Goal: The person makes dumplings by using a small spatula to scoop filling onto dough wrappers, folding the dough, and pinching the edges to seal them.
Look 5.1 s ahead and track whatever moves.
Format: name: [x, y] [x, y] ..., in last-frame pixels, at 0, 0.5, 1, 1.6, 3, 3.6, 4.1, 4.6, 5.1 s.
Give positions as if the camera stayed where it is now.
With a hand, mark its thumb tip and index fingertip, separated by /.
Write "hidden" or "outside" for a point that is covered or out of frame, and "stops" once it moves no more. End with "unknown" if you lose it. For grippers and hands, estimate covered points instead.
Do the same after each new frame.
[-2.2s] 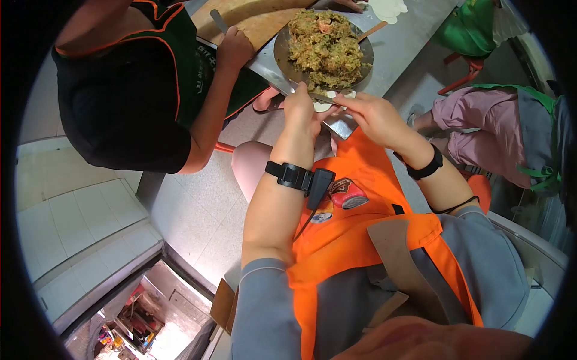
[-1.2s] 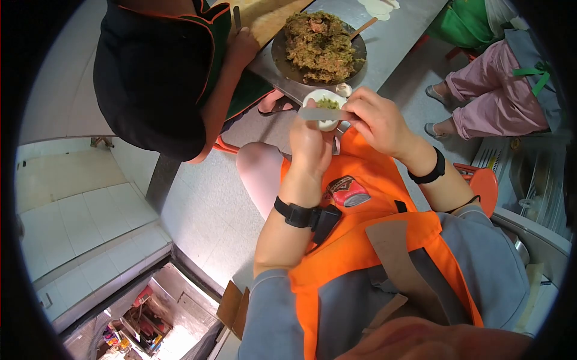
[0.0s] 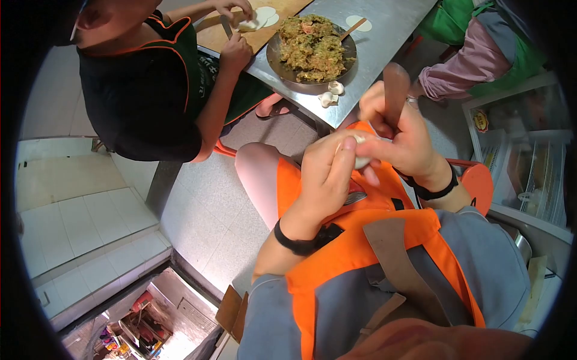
small metal spatula: [395, 93] [358, 147] [395, 87] [379, 87] [367, 20] [361, 95] [321, 76] [312, 72] [303, 95]
dumpling wrapper folded into a dumpling: [357, 149] [366, 183] [360, 128] [366, 124] [350, 82] stops
dumpling wrapper folded into a dumpling: [359, 23] [359, 23] [359, 23] [359, 23] [356, 23] [364, 72] [308, 95] [302, 91] [293, 94]
left hand: [349, 137]/[377, 142] [355, 160]/[369, 159] [360, 137]/[349, 118] [353, 113]/[355, 116] [360, 120]/[366, 121] [348, 99]/[357, 96] [303, 88]/[312, 86] [284, 78]/[299, 78] [277, 86]/[294, 83]
right hand: [359, 136]/[366, 125] [362, 161]/[355, 148] [372, 111]/[367, 114] [372, 110]/[367, 112] [364, 24]/[373, 27] [363, 86]/[365, 80] [343, 81]/[333, 76] [334, 78]/[324, 71] [328, 105]/[317, 97]

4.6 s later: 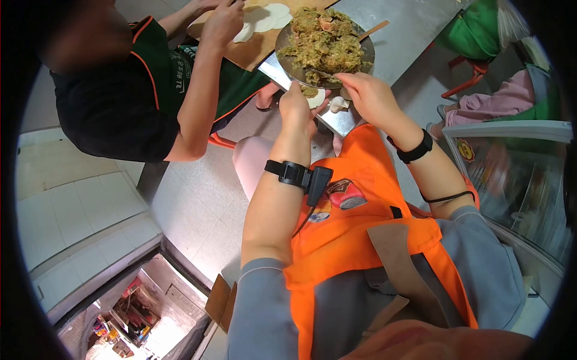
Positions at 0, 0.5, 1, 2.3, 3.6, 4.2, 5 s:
small metal spatula: [326, 76] [314, 103] [344, 102] [341, 102] [396, 106] [364, 154] [440, 179]
dumpling wrapper folded into a dumpling: [313, 96] [304, 99] [306, 107] [323, 108] [358, 159] [377, 212] [397, 221]
left hand: [293, 78]/[310, 80] [286, 89]/[305, 85] [286, 97]/[310, 87] [303, 95]/[322, 87] [368, 150]/[367, 128] [376, 180]/[394, 190] [395, 222]/[392, 197]
right hand: [350, 86]/[340, 77] [341, 118]/[330, 107] [365, 119]/[356, 107] [378, 120]/[368, 108] [374, 135]/[371, 131] [378, 185]/[370, 172] [411, 203]/[406, 198]

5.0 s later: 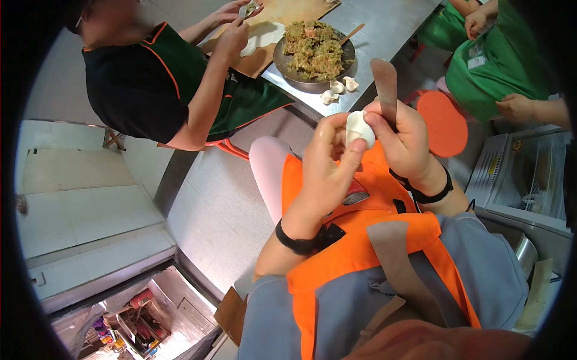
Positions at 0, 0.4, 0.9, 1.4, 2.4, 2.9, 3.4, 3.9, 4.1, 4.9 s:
small metal spatula: [386, 90] [354, 65] hidden hidden hidden hidden hidden [282, 18] [289, 12] outside
dumpling wrapper folded into a dumpling: [350, 84] [350, 84] [350, 84] [350, 84] [349, 75] outside outside hidden hidden hidden
dumpling wrapper folded into a dumpling: [359, 131] [345, 110] outside outside hidden hidden hidden hidden hidden hidden
folded white dumpling: [329, 96] [329, 96] [329, 96] [329, 96] [327, 92] [305, 83] [284, 76] [295, 42] [318, 7] hidden
left hand: [360, 136]/[353, 118] [332, 109]/[333, 108] [297, 96]/[302, 96] [298, 94]/[302, 95] [323, 95]/[317, 87] [301, 81]/[294, 78] [278, 72]/[269, 66] [290, 39]/[275, 30] [298, 59]/[297, 55] [325, 105]/[328, 106]
right hand: [368, 116]/[364, 115] [351, 97]/[346, 100] outside outside [351, 65]/[353, 64] outside outside [289, 25]/[290, 26] outside [320, 7]/[319, 9]

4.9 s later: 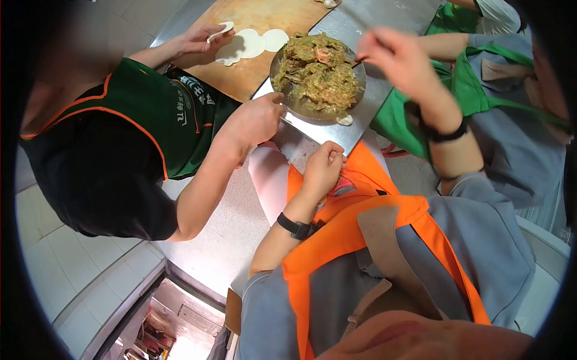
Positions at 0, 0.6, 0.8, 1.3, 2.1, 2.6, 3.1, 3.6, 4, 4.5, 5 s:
small metal spatula: [359, 25] [341, 161] [346, 160] [357, 158] [360, 114] [374, 110] [371, 63] [367, 33] [364, 16] [380, 101] [370, 117]
folded white dumpling: [344, 120] [344, 120] [344, 120] [344, 120] [344, 117] [350, 128] outside [330, 5] [330, 5] hidden hidden
small stack of round wrappers: hidden hidden hidden hidden hidden [359, 24] [359, 24] [359, 24] [360, 37] [362, 131] [345, 138]
left hand: [339, 154]/[342, 153] [334, 173]/[335, 175] [329, 175]/[330, 177] [316, 171]/[318, 171] [316, 172]/[318, 173] [351, 130]/[354, 127] [362, 131]/[359, 132] [357, 132]/[353, 131] [358, 128]/[357, 129] [327, 123]/[334, 126] [338, 146]/[334, 146]
right hand: [366, 49]/[362, 48] [358, 172]/[357, 169] [364, 170]/[363, 167] [374, 167]/[372, 165] [360, 123]/[361, 118] [370, 133]/[370, 128] outside outside [358, 28]/[364, 29] [370, 125]/[365, 120] [361, 136]/[360, 130]

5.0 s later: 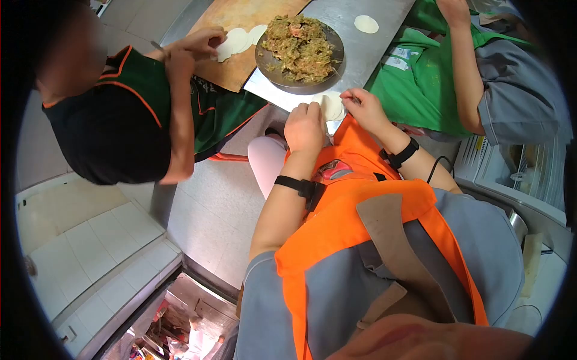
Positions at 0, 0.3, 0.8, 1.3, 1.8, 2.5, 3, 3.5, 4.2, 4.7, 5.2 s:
small metal spatula: [346, 78] [341, 87] [334, 84] [327, 81] [321, 78] [310, 82] [314, 92] [308, 89] [325, 64] [325, 112] [291, 115]
small stack of round wrappers: [330, 105] [332, 109] [317, 115] [328, 103] stops
dumpling wrapper folded into a dumpling: hidden [317, 111] [293, 136] [300, 129] [315, 90] [303, 90] [302, 84] [288, 97] [305, 118] [313, 128] [315, 161]
left hand: [319, 109]/[315, 110] [313, 106]/[312, 107] [288, 129]/[295, 121] [293, 122]/[303, 116] [296, 78]/[314, 78] [284, 78]/[307, 82] [284, 77]/[305, 71] [271, 93]/[289, 81] [318, 119]/[311, 111] [300, 125]/[310, 111] [296, 136]/[324, 138]
right hand: [344, 100]/[344, 95] [339, 109]/[338, 104] [315, 113]/[306, 107] [361, 76]/[354, 67] [337, 80]/[330, 75] [338, 82]/[327, 76] [337, 94]/[336, 99] [336, 101]/[329, 93] [319, 104]/[315, 97] [316, 121]/[319, 114] [307, 139]/[303, 131]

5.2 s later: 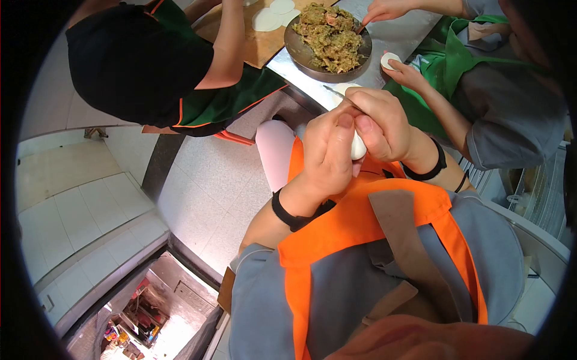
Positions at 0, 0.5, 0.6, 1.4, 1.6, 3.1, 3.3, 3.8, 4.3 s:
small metal spatula: [341, 96] [341, 78] [352, 54] hidden hidden [351, 68] [348, 77] [342, 72] [342, 90]
dumpling wrapper folded into a dumpling: [357, 145] [345, 115] [341, 96] outside outside hidden hidden hidden hidden
round dumpling wrapper: hidden hidden hidden hidden hidden [338, 85] [344, 85] [334, 85] [328, 77]
left hand: [347, 116]/[366, 126] [335, 89]/[346, 72] [355, 94]/[347, 73] [337, 97]/[333, 87] [340, 96]/[334, 81] [330, 77]/[339, 74] [326, 67]/[338, 67] [319, 70]/[332, 70] [312, 71]/[331, 67]
right hand: [355, 122]/[348, 115] [348, 97]/[341, 96] [354, 82]/[349, 83] outside outside [369, 76]/[364, 72] [363, 82]/[355, 78] [360, 79]/[349, 73] [365, 98]/[358, 98]

